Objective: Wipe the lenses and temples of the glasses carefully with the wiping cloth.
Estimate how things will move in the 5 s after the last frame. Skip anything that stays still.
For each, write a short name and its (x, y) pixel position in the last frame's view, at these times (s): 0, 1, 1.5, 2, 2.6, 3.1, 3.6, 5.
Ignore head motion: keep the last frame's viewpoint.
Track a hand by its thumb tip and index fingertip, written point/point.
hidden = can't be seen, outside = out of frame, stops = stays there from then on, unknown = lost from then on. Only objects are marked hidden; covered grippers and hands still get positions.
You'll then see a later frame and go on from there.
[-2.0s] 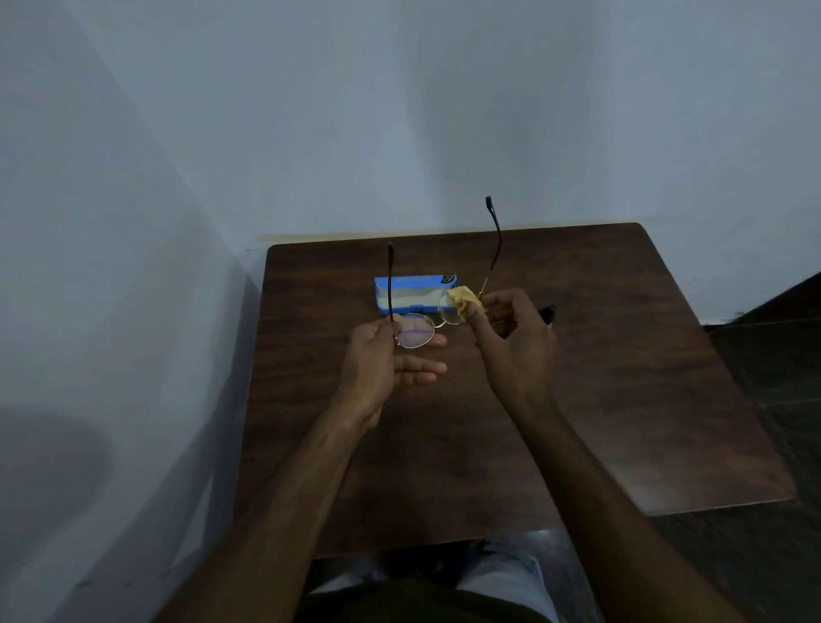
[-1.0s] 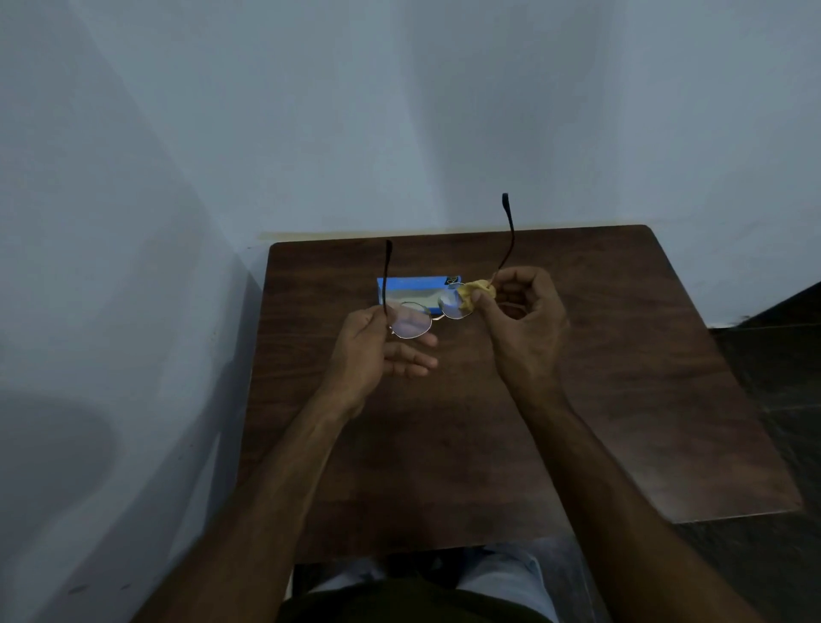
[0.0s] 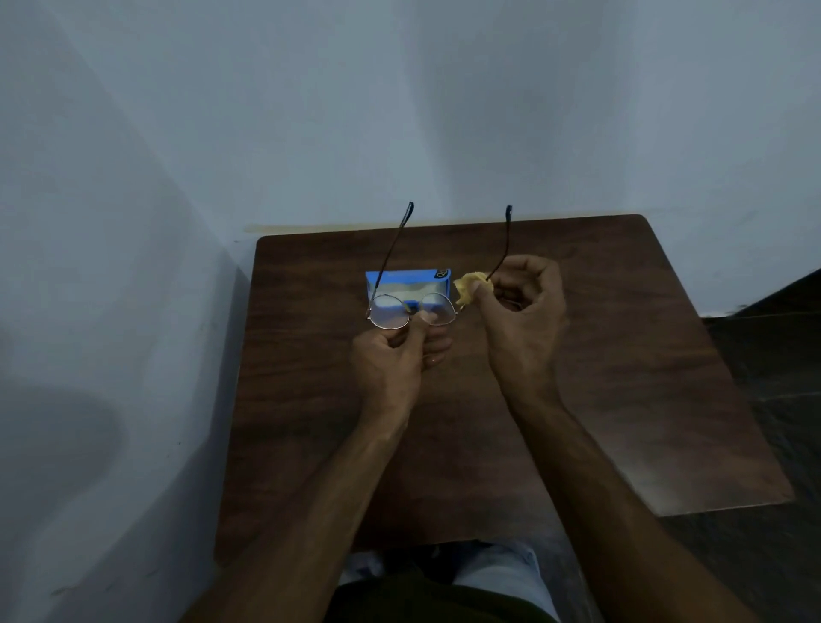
round metal-framed glasses: (412, 308) (417, 335) (420, 344) (429, 333) (417, 325) (421, 328) (435, 326) (431, 344)
yellow wiping cloth: (471, 288) (514, 273) (540, 238) (460, 339) (442, 346) (452, 332) (416, 319) (434, 313)
left hand: (423, 313)/(436, 323) (423, 340)/(434, 348) (424, 350)/(437, 362) (439, 335)/(442, 350) (420, 327)/(430, 337) (425, 327)/(437, 339) (432, 339)/(442, 366) (449, 344)/(431, 372)
right hand: (473, 282)/(508, 265) (516, 266)/(568, 230) (542, 230)/(592, 201) (454, 339)/(462, 299) (443, 345)/(447, 302) (451, 329)/(458, 285) (414, 319)/(439, 264) (434, 317)/(453, 300)

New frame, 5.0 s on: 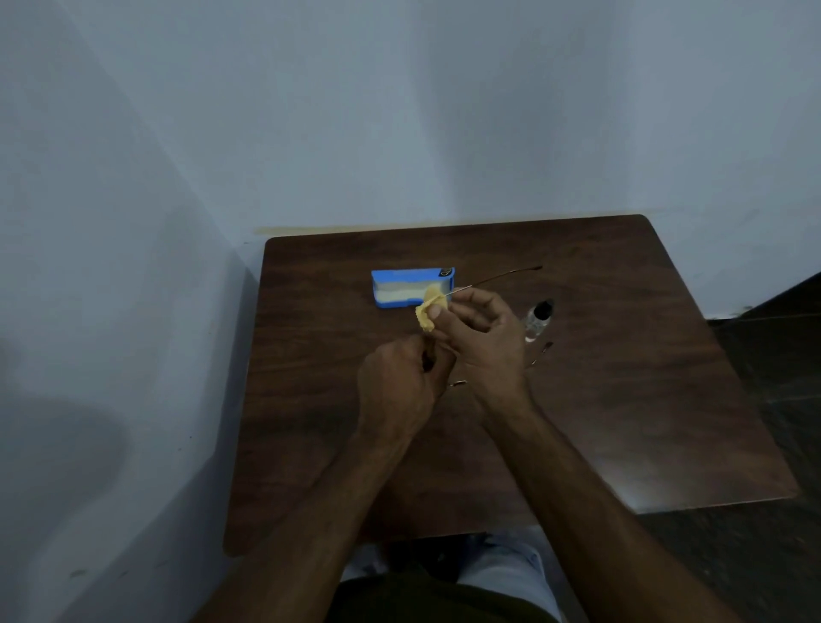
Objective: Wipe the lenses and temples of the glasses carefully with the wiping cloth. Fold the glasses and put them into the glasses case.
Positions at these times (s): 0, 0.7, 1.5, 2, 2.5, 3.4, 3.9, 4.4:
round metal-framed glasses: (430, 340) (433, 338) (431, 340) (400, 350) (398, 362) (427, 294) (433, 287) (439, 281)
yellow wiping cloth: (431, 308) (458, 283) (514, 250) (551, 273) (511, 400) (506, 408) stops
left hand: (447, 340)/(430, 367) (447, 338)/(440, 365) (433, 342)/(435, 366) (401, 353)/(413, 373) (392, 365)/(413, 381) (417, 304)/(437, 302) unknown
right hand: (432, 313)/(450, 297) (457, 283)/(489, 271) (518, 249)/(528, 252) (560, 273)/(566, 269) (508, 401)/(515, 397) (491, 290)/(499, 279) unknown

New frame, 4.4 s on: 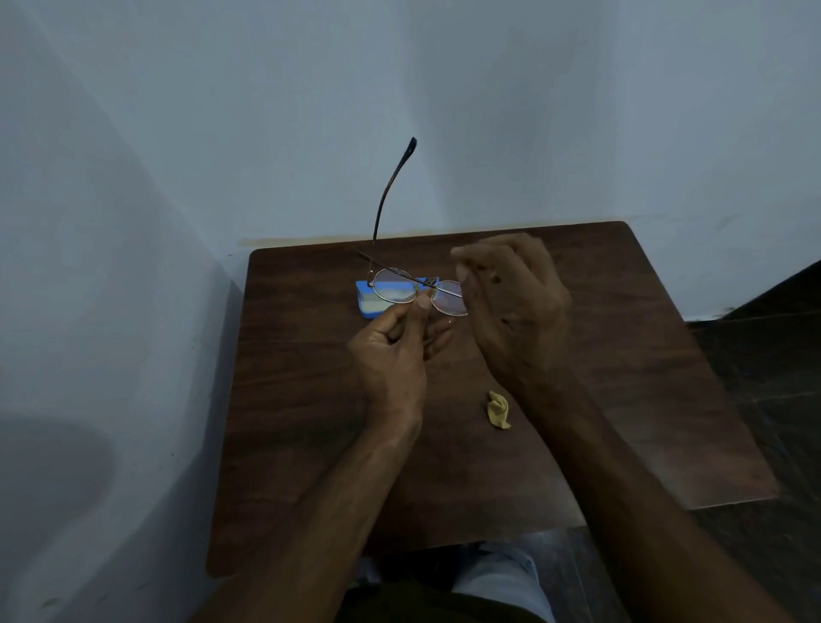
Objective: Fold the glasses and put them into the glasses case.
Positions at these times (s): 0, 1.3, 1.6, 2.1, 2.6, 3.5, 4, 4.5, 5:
round metal-framed glasses: (423, 289) (410, 308) (401, 319) (392, 330) (412, 321) (419, 315) (415, 290) (404, 300) (404, 306)
left hand: (421, 304)/(427, 301) (411, 316)/(420, 313) (401, 326)/(409, 323) (393, 333)/(404, 335) (365, 339)/(366, 337) (370, 309)/(365, 289) (379, 313)/(372, 276) stops
right hand: (477, 255)/(465, 246) (464, 313)/(459, 304) (454, 337)/(449, 303) (433, 340)/(428, 322) (441, 326)/(444, 320) (442, 316)/(444, 316) (440, 291)/(440, 289) (427, 288)/(428, 290) (426, 291)/(432, 297)

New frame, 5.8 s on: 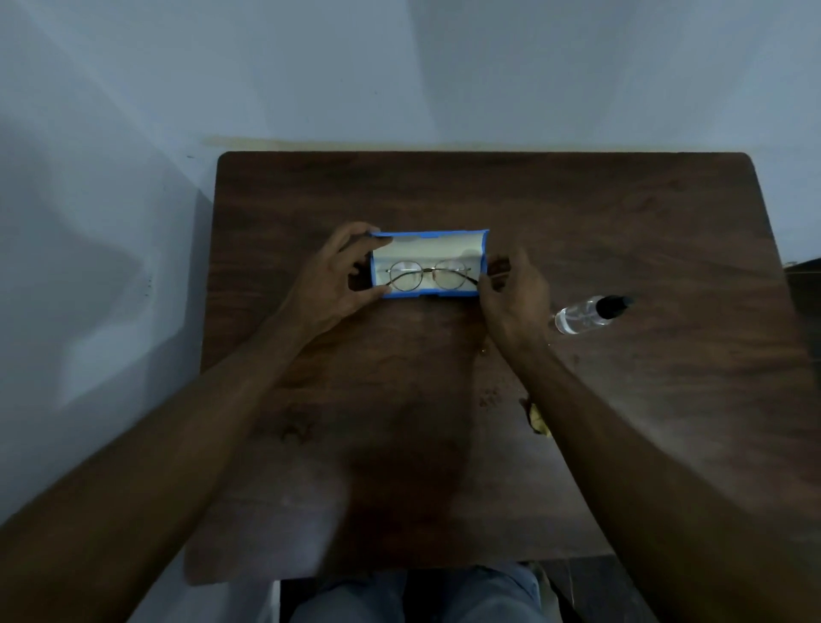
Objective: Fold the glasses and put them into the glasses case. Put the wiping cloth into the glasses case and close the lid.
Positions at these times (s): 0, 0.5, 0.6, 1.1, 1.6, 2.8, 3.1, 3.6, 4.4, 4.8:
yellow wiping cloth: (538, 417) (538, 417) (538, 417) (538, 417) (541, 415) (498, 415) (476, 424) (445, 412) (425, 339) (422, 343)
blue glasses case: (430, 265) (418, 332) stops
left hand: (386, 291)/(385, 238) (374, 357)/(371, 312) (375, 358)/(371, 314) (371, 370)/(352, 329) (462, 428)/(470, 407) (495, 407)/(490, 397) (463, 402)/(462, 405) (424, 410)/(424, 401) (402, 341)/(392, 332) (398, 348)/(389, 343)
right hand: (488, 276)/(492, 264) (480, 345)/(484, 333) (478, 346)/(483, 332) (549, 369)/(557, 359) (543, 400)/(549, 408) (517, 425)/(521, 412) (493, 434)/(503, 406) (468, 419)/(467, 401) (451, 344)/(456, 334) (442, 347)/(449, 345)

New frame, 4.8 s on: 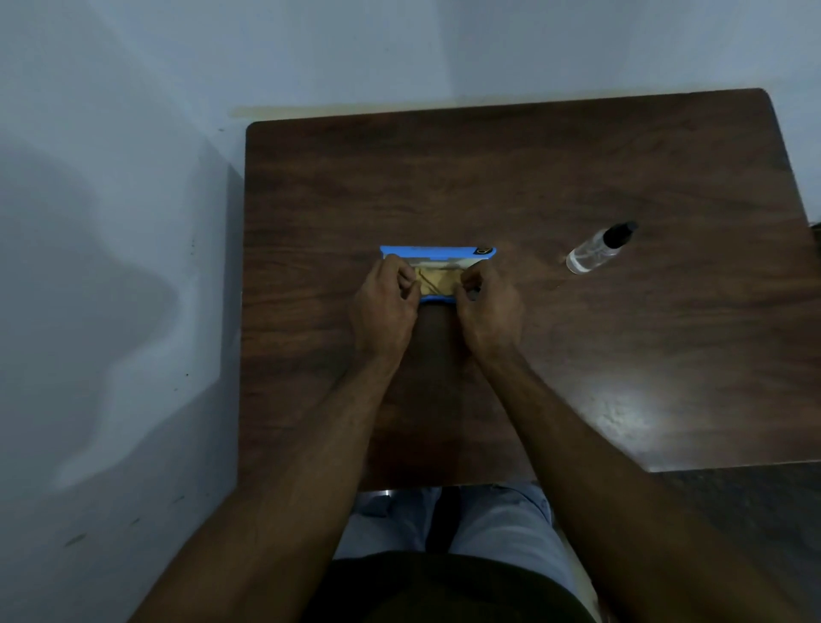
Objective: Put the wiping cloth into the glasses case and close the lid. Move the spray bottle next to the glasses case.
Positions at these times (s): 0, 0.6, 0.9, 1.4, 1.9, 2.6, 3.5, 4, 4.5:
blue glasses case: (437, 274) (438, 275) (439, 280) (438, 283) (436, 283) (420, 141) stops
clear spray bottle with black cap: (599, 248) (599, 248) (599, 248) (599, 248) (599, 248) (599, 248) (599, 248) (598, 245) (517, 123)
left hand: (417, 286)/(409, 279) (367, 239)/(368, 259) (379, 258)/(381, 270) (384, 283)/(383, 254) (384, 285)/(380, 256) (371, 151)/(362, 120) (535, 264)/(535, 219) (594, 263)/(585, 239) (524, 151)/(504, 118)
right hand: (458, 285)/(464, 282) (511, 241)/(496, 266) (505, 242)/(499, 267) (488, 268)/(488, 271) (486, 272)/(489, 271) (472, 145)/(473, 136) (645, 218)/(658, 177) (599, 263)/(613, 242) (529, 135)/(533, 116)

